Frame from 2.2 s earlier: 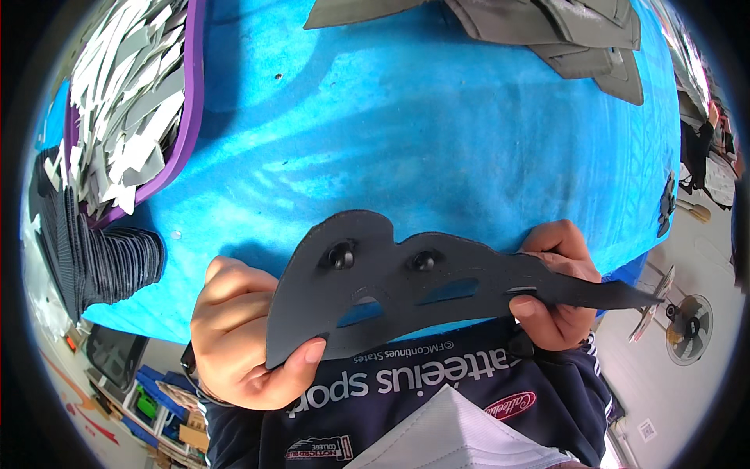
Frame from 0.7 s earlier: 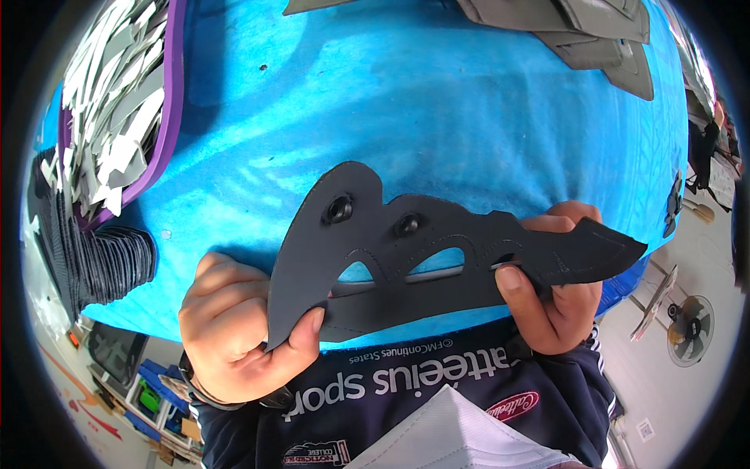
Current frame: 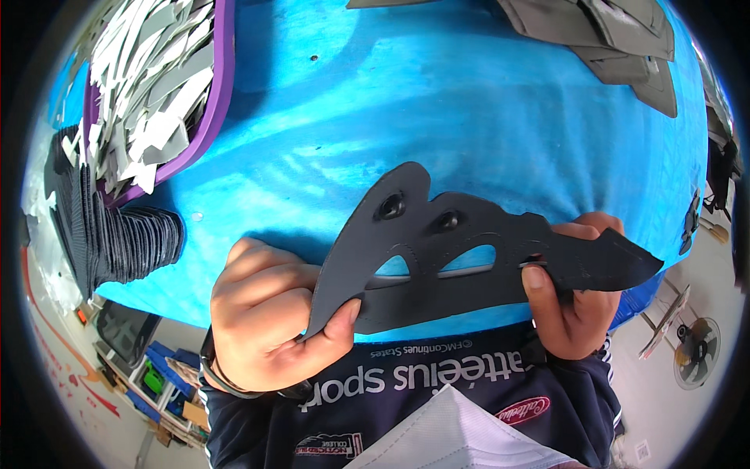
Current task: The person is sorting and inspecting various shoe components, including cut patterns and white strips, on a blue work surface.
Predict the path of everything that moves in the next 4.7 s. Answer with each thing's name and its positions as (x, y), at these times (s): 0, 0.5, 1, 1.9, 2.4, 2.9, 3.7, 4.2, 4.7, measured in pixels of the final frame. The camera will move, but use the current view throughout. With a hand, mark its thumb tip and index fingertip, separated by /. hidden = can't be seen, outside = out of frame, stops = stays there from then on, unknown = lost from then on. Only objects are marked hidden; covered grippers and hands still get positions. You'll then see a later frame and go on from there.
gray shoe panel with cutouts and white strip: (431, 252) (423, 247) (455, 322) outside outside outside (485, 372) (592, 276) (484, 284)
left hand: (342, 300)/(320, 313) (338, 290)/(319, 302) (363, 342)/(307, 349) outside/(314, 465) (412, 463)/(398, 457) outside/(417, 465) (371, 388)/(352, 335) (174, 404)/(106, 328) (148, 343)/(106, 298)
right hand: (529, 262)/(535, 248) (517, 256)/(534, 248) (526, 326)/(566, 311) (480, 460)/(526, 459) (487, 448)/(501, 432) (551, 426)/(540, 430) (489, 395)/(515, 363) (523, 299)/(538, 293) (712, 245)/(714, 263)

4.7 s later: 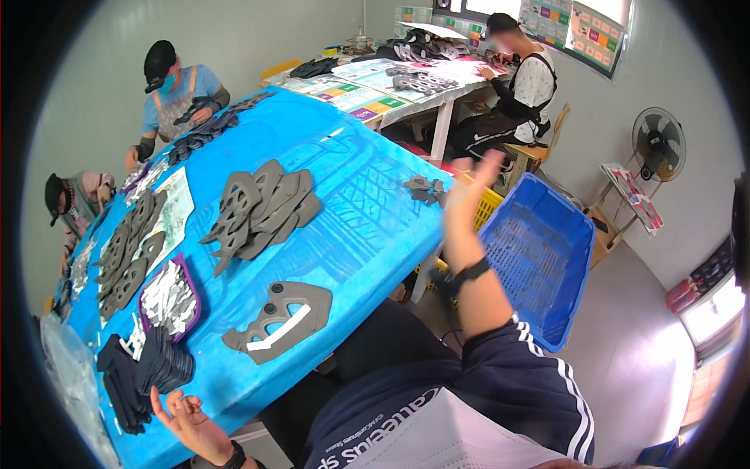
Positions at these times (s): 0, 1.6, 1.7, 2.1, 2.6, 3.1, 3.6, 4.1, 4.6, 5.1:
small stack of dark navy fabric pieces: (155, 358) (154, 364) (154, 364) (151, 360) (139, 389) (174, 397) (98, 388) (103, 394) (111, 389) (111, 386)
left hand: (172, 401)/(152, 386) (167, 390)/(151, 347) (167, 389)/(151, 346) (164, 383)/(153, 347) (162, 415)/(141, 374) (192, 415)/(180, 384) (110, 400)/(90, 379) (110, 390)/(107, 396) (120, 382)/(110, 390) (119, 383)/(109, 383)
right hand: (454, 165)/(489, 155) (503, 439)/(568, 438) (502, 438)/(569, 438) (524, 359)/(583, 348) (511, 339)/(566, 313) (499, 341)/(558, 321) (505, 337)/(558, 314) (492, 334)/(546, 311) stops

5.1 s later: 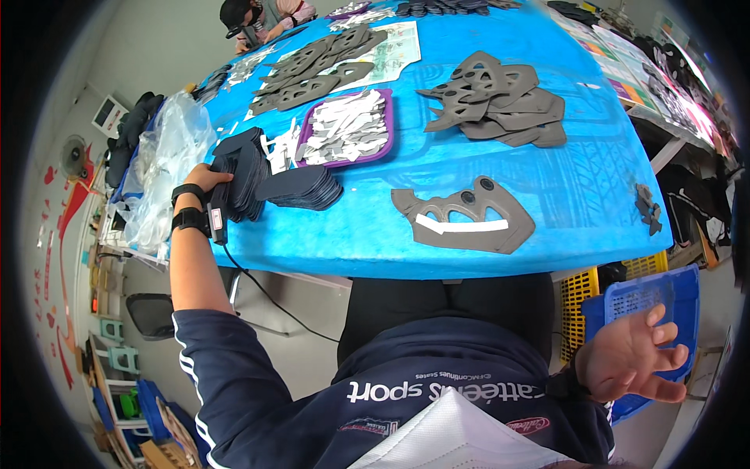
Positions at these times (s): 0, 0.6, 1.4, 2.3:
small stack of dark navy fabric pieces: (223, 176) (242, 188) stops
left hand: (229, 177)/(215, 173) (210, 157)/(191, 143) (328, 225)/(315, 179) (316, 240)/(370, 235)
right hand: (629, 379)/(676, 393) (599, 367)/(667, 387) unknown

